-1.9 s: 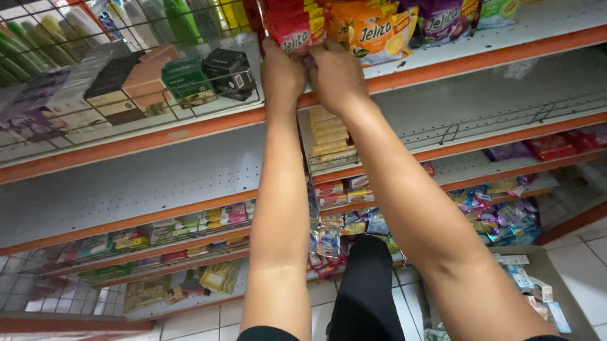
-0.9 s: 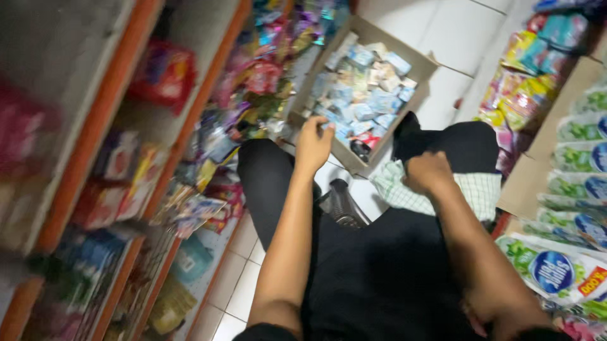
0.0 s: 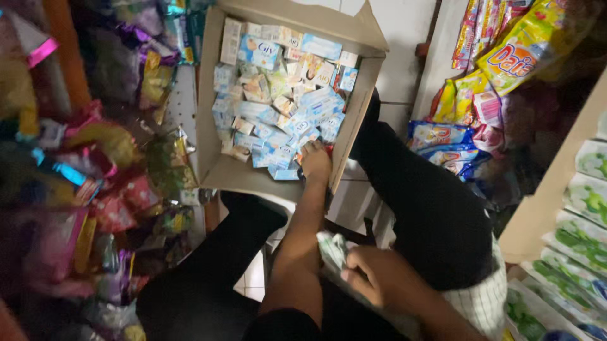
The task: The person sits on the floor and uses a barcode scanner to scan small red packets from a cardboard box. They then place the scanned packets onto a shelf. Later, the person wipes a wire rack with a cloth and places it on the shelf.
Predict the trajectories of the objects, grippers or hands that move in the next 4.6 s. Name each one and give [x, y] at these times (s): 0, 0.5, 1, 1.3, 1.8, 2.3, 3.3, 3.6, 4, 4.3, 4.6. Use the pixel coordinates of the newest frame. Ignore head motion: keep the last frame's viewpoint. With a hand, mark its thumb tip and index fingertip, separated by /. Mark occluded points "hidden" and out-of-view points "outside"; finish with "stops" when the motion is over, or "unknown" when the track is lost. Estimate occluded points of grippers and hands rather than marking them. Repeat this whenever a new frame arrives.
red Jelita packet: [322, 150] [323, 145] [301, 216] [304, 249] [310, 309] [296, 308] [237, 285] [251, 262] [243, 298] [248, 269] [251, 268]
white checkered cloth: [446, 289] [440, 286] [409, 284] outside outside outside outside stops
black barcode scanner: [317, 181] [317, 181] [317, 181] [317, 181] [317, 181] [317, 181] [317, 181] [317, 177] [319, 183] [301, 166] [299, 217]
left hand: [325, 151]/[318, 140] [310, 141]/[308, 142] [270, 206]/[272, 204] [310, 274]/[310, 253] [306, 317]/[304, 295] [256, 300]/[286, 282] [218, 288]/[223, 265] [223, 267]/[241, 246] [196, 300]/[246, 269] [220, 269]/[235, 242] [227, 263]/[240, 244]
right hand: [347, 275]/[355, 271] [348, 263]/[356, 261] [384, 225]/[385, 222] outside/[325, 316] [323, 287]/[324, 271] [317, 293]/[303, 271] [317, 262]/[323, 240] [302, 197]/[315, 193] [308, 201]/[317, 199] [308, 249]/[297, 214] [311, 306]/[291, 276]

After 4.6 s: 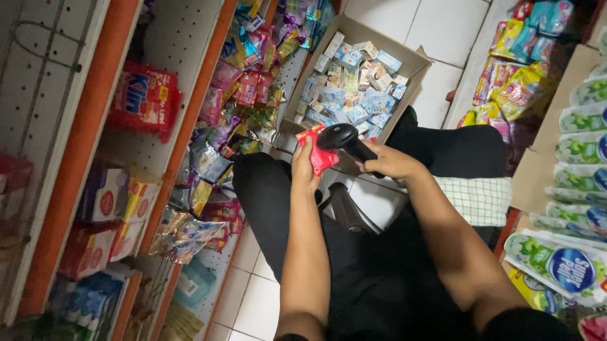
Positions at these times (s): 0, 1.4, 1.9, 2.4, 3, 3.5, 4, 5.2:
red Jelita packet: [319, 152] outside hidden hidden hidden hidden hidden hidden
red Jelita packet: [362, 134] [362, 134] [362, 134] [362, 134] [362, 134] [362, 134] [362, 134] [357, 118]
white checkered cloth: [467, 200] [467, 200] [467, 200] [467, 200] [467, 200] [438, 182] [428, 163] [431, 171]
black barcode scanner: [349, 145] hidden hidden hidden [342, 114] stops
left hand: [307, 140]/[316, 134] outside unknown
right hand: [363, 169]/[350, 153] outside unknown

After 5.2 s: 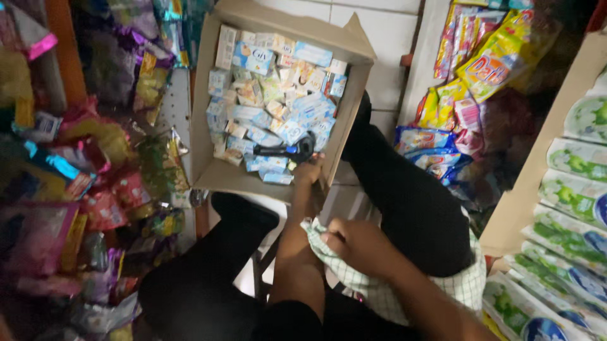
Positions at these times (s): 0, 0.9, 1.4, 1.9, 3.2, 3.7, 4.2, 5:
red Jelita packet: [318, 157] [325, 165] [308, 186] [325, 265] [230, 239] [254, 242] [268, 219] [227, 234]
white checkered cloth: [403, 289] [402, 279] [391, 257] [396, 339] [416, 316] stops
black barcode scanner: [288, 150] [288, 150] [288, 150] [288, 150] [288, 150] [309, 165] [321, 178] [279, 223]
left hand: [327, 153]/[313, 161] [332, 169]/[324, 179] [303, 210]/[310, 193] [325, 297]/[330, 293] [170, 280]/[215, 262] [193, 252]/[249, 222] [238, 230]/[252, 220] [169, 264]/[214, 247]
right hand: [325, 239]/[335, 239] [322, 239]/[329, 237] [375, 191]/[374, 195] [318, 321]/[324, 296] [308, 219]/[313, 213] [275, 177]/[272, 162] [287, 167]/[290, 166] [278, 293]/[271, 266]

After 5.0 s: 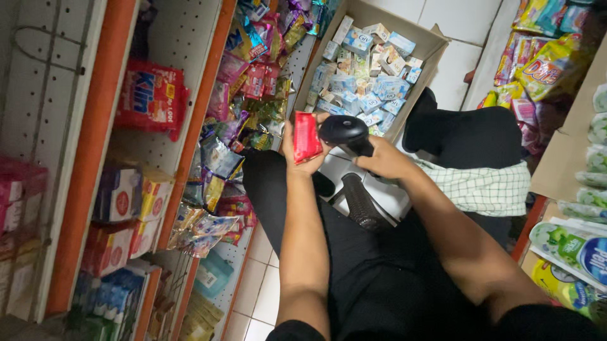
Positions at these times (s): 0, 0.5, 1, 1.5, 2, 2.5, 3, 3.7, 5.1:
red Jelita packet: [305, 137] [299, 144] [295, 153] [200, 247] hidden hidden hidden outside outside
black barcode scanner: [348, 135] [359, 125] [364, 149] hidden hidden hidden hidden hidden hidden
left hand: [284, 120]/[318, 113] [280, 130]/[309, 120] [271, 149]/[295, 137] [182, 288]/[166, 277] unknown
right hand: [356, 162]/[352, 144] [358, 145]/[361, 139] [352, 147]/[356, 142] [209, 275]/[202, 263] unknown

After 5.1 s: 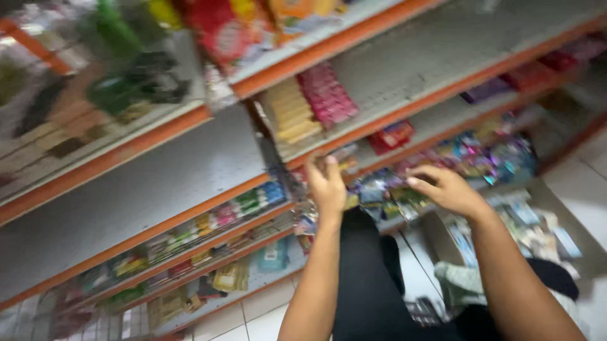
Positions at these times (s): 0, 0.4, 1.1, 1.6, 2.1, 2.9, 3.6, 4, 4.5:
red Jelita packet: hidden hidden hidden hidden [525, 229] [490, 242] [461, 230] stops
white checkered cloth: [465, 280] outside [512, 271] [516, 272] [560, 293] [543, 306] outside [489, 293] [489, 293]
black barcode scanner: hidden [468, 261] [468, 261] [468, 261] [468, 261] [468, 261] [468, 261] [453, 257] [459, 274]
left hand: [332, 157]/[323, 150] [475, 232]/[470, 230] [502, 250]/[499, 250] [502, 247]/[498, 248] [516, 221]/[514, 225] [483, 229]/[491, 234] [452, 205]/[462, 212] [456, 213]/[459, 219] [459, 207]/[478, 226]
right hand: [412, 189]/[410, 183] [478, 295]/[483, 293] [510, 259]/[506, 258] [511, 261]/[506, 260] [537, 257]/[536, 255] [513, 241]/[505, 239] [470, 276]/[476, 276] [471, 245]/[472, 247] [477, 259]/[477, 258]

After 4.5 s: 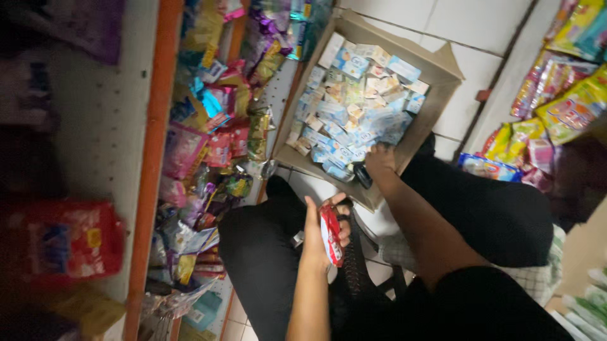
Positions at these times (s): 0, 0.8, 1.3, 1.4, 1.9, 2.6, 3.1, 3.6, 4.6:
red Jelita packet: [331, 234] [255, 282] [261, 318] [247, 333] outside hidden hidden hidden hidden
white checkered cloth: [507, 275] [507, 275] [507, 275] [507, 275] [507, 275] [507, 275] [507, 275] [507, 275] [502, 287]
black barcode scanner: [365, 172] [294, 197] [338, 209] [355, 205] hidden hidden hidden hidden [466, 217]
left hand: [304, 197]/[342, 195] [225, 281]/[251, 253] [224, 321]/[243, 302] [214, 339]/[226, 320] outside unknown
right hand: [369, 159]/[369, 153] [322, 224]/[311, 202] [337, 235]/[337, 218] [347, 222]/[348, 206] outside unknown

